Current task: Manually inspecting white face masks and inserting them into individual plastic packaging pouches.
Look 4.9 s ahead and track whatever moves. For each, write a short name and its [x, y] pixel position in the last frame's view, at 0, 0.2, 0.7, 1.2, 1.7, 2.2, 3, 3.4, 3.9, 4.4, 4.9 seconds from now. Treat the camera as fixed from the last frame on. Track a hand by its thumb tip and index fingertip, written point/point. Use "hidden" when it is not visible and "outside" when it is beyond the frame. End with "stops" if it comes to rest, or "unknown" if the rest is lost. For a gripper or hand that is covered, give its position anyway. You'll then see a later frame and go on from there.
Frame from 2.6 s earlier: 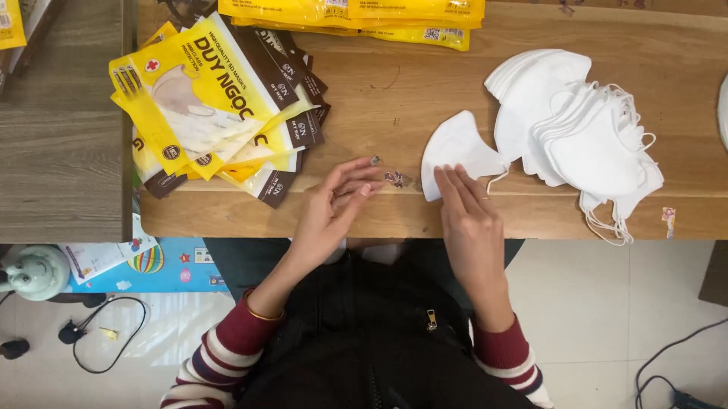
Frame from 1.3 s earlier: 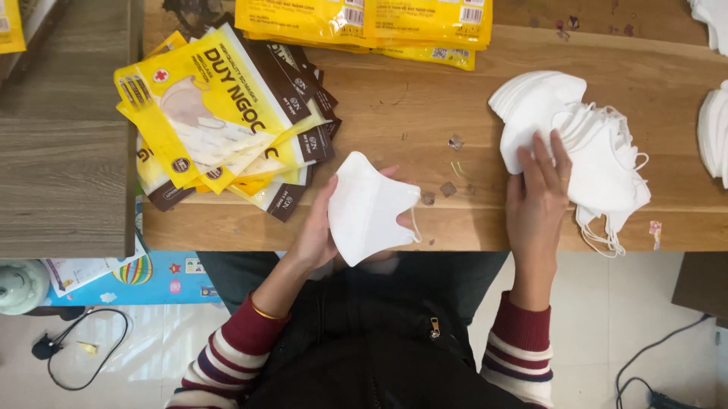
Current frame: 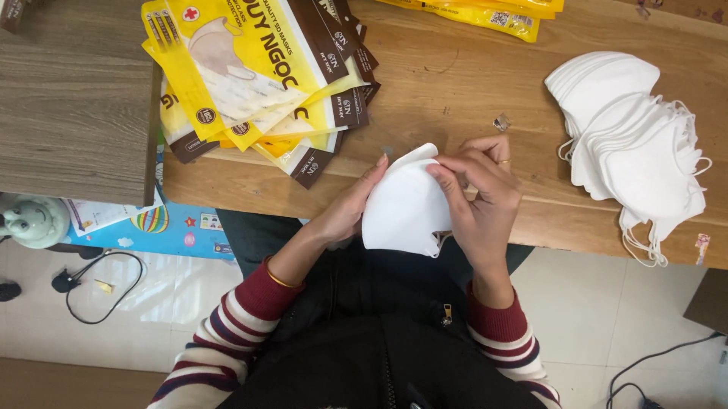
white face mask stack: [403, 199] [402, 200] [399, 203] [398, 204] [403, 202] [412, 195] [413, 194] [411, 195] [411, 194] [400, 177] [396, 178]
white face mask: [406, 207] [405, 205] [399, 204] [398, 204] [406, 202] [416, 194] [417, 193] [415, 194] [415, 194] [402, 177] hidden
white face mask: [648, 170] [648, 170] [648, 170] [648, 170] [648, 170] [651, 158] [583, 120] [584, 120] [583, 122] [495, 158] [409, 174]
loose pile of white face masks: [631, 151] [631, 151] [631, 151] [631, 151] [631, 151] [634, 144] [583, 126] stops
left hand: [389, 159]/[414, 157] [384, 162]/[406, 161] [390, 172]/[413, 159] [391, 172]/[422, 169] [394, 164]/[418, 172] [390, 157]/[437, 156] [400, 144]/[445, 165] [401, 143]/[441, 161] [397, 141]/[439, 158] [362, 139]/[431, 142] [363, 129]/[427, 141]
right hand: [430, 160]/[428, 158] [430, 156]/[431, 154] [431, 153]/[432, 154] [432, 161]/[436, 160] [464, 153]/[477, 143] [651, 175]/[677, 168] [545, 173]/[574, 151] [550, 175]/[579, 151] [593, 171]/[608, 141] [524, 205]/[521, 189] [397, 207]/[398, 209]

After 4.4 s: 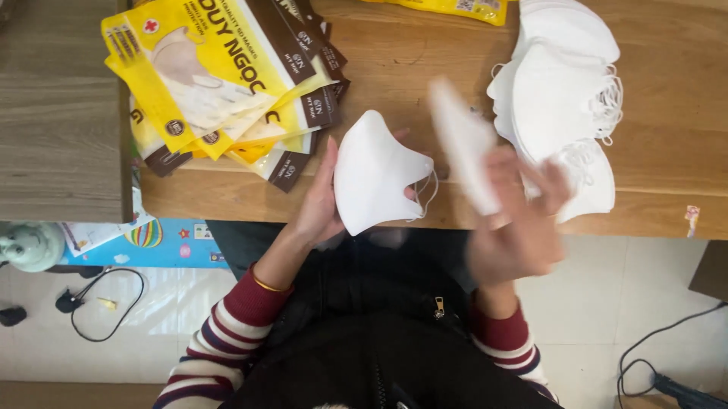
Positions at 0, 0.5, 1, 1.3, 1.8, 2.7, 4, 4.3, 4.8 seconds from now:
white face mask: [466, 145] [381, 168] [375, 172] [372, 171] [372, 165] [377, 169] [378, 169] [376, 168] hidden
white face mask: [552, 102] [552, 102] [552, 102] [552, 102] [552, 102] [555, 103] [570, 106] [472, 137] [385, 164]
left hand: [330, 137]/[404, 134] [329, 127]/[398, 134] [328, 129]/[404, 139] [328, 124]/[400, 140] [327, 129]/[399, 136] [344, 137]/[393, 129] [342, 140]/[401, 131] [343, 136]/[404, 135] [338, 137]/[384, 135]
right hand: [494, 191]/[492, 175] [372, 202]/[371, 205] [360, 211]/[358, 209] [356, 215]/[353, 211] [347, 220]/[350, 211] [520, 135]/[569, 107] [573, 136]/[576, 115] [487, 196]/[487, 167] [376, 194]/[376, 196]

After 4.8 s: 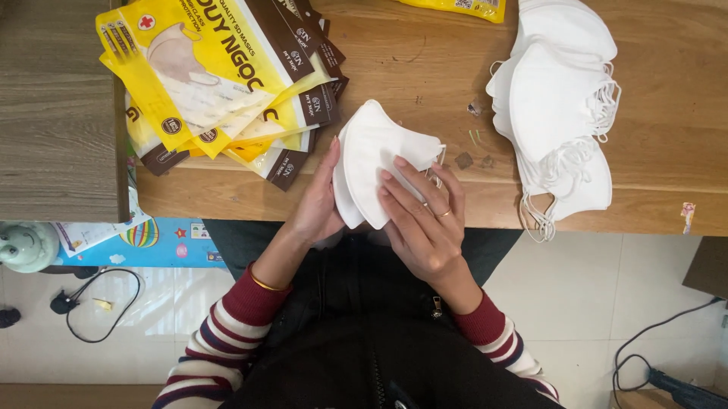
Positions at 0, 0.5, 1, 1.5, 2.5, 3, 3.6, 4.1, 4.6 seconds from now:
white face mask stack: [374, 167] [376, 166] [372, 164] [370, 163] [372, 163] [374, 166] [376, 166] [376, 165] [392, 160]
white face mask: [386, 161] [379, 165] [371, 164] [370, 163] [372, 163] [375, 166] [379, 166] [379, 165] [393, 160]
left hand: [337, 135]/[384, 133] [333, 133]/[401, 126] [326, 137]/[397, 123] [330, 138]/[396, 124] [329, 133]/[401, 131] [333, 130]/[394, 130] [337, 131]/[395, 131] [337, 131]/[394, 129] [348, 127]/[412, 118]
right hand: [377, 192]/[377, 194] [362, 196]/[363, 197] [349, 206]/[355, 199] [340, 222]/[353, 207] [347, 216]/[353, 208] [483, 140]/[521, 119] [518, 142]/[557, 112] [550, 142]/[558, 109] [559, 132]/[556, 122]

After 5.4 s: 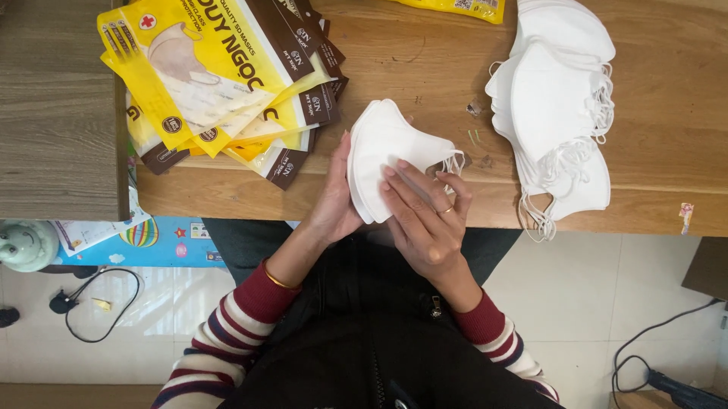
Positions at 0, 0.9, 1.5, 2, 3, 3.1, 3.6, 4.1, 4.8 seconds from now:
white face mask: [549, 100] [549, 100] [549, 100] [549, 100] [559, 99] [561, 99] [578, 101] stops
right hand: [381, 188]/[378, 186] [373, 200]/[365, 193] [366, 218]/[363, 203] [369, 212]/[365, 207] [514, 137]/[566, 105] [516, 139]/[567, 106] [547, 132]/[564, 103] [567, 128]/[567, 104] [562, 135]/[567, 106]

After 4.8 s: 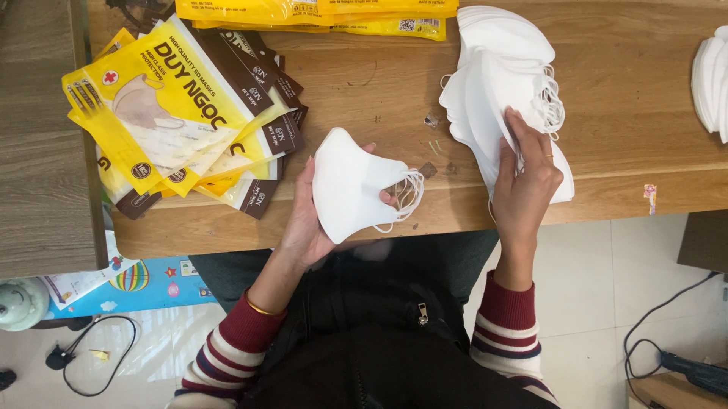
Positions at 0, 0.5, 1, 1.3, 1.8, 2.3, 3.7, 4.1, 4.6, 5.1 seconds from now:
white face mask: [514, 107] [509, 115] [383, 175] [360, 178] [353, 181] [346, 183] [349, 185] stops
right hand: [509, 138]/[509, 111] [534, 141]/[531, 122] [397, 197]/[395, 196] [358, 209]/[356, 208] [343, 219]/[341, 213] [324, 240]/[333, 222] [382, 196]/[396, 174] [464, 142]/[516, 108] [475, 136]/[502, 111] [483, 133]/[504, 111]

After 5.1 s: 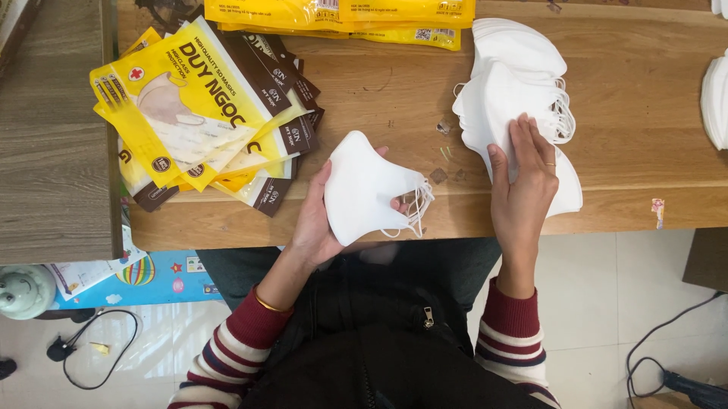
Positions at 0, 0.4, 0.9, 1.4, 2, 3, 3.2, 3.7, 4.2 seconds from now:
white face mask: [519, 116] [520, 115] [523, 114] [400, 180] [373, 183] [364, 183] stops
right hand: [494, 142]/[516, 121] [511, 150]/[516, 123] [528, 138]/[526, 122] [417, 193]/[411, 192] [363, 210]/[363, 208] [337, 233]/[340, 219] [329, 245]/[337, 221] [335, 243]/[336, 228] [474, 148]/[485, 132]

